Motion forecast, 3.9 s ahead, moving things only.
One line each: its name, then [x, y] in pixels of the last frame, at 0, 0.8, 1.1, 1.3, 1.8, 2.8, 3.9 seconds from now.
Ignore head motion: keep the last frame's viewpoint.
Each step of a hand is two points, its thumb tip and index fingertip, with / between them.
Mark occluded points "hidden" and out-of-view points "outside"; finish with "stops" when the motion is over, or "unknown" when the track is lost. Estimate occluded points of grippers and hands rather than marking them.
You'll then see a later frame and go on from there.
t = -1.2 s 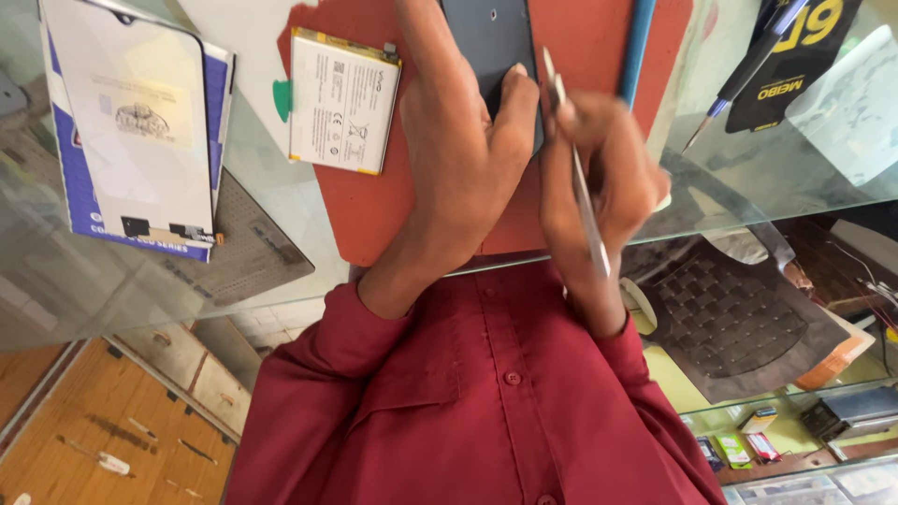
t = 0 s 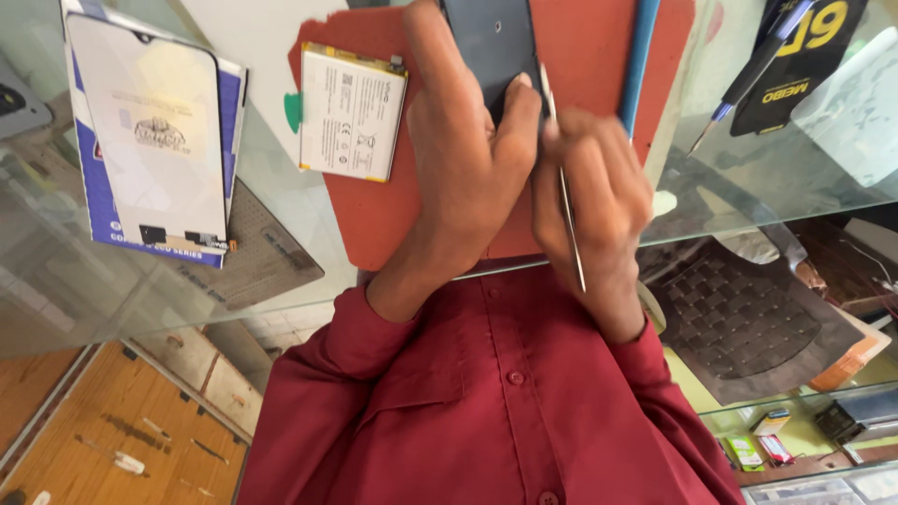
curved metal tweezers: [563, 182] [569, 187] [593, 174] [591, 136] [599, 139] [621, 115] [574, 137]
left hand: [517, 83]/outside [517, 76]/[451, 3] [516, 75]/[452, 3] [518, 76]/outside [516, 75]/outside [516, 73]/outside [520, 73]/outside
right hand: [551, 152]/[558, 158] [554, 134]/[562, 154] [568, 106]/[578, 121] [570, 93]/[577, 107] [572, 81]/[579, 92] [581, 84]/[586, 102] [555, 97]/[567, 113]

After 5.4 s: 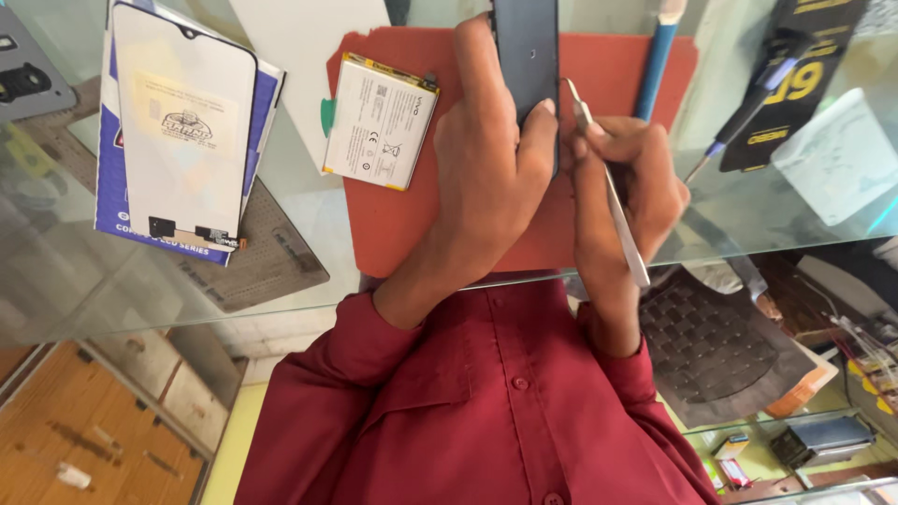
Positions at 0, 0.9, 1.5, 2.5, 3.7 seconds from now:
curved metal tweezers: [609, 185] [594, 249] [608, 245] [587, 250] [573, 262]
dark grey phone frame: [530, 70] [519, 77] [522, 79] [518, 83] [515, 83]
left hand: [540, 99]/[489, 17] [535, 112]/[484, 60] [530, 124]/[484, 67] [534, 120]/[484, 69] [533, 126]/[482, 82]
right hand: [586, 138]/[592, 152] [578, 215]/[586, 219] [594, 223]/[616, 223] [580, 216]/[591, 231] [568, 227]/[575, 237]

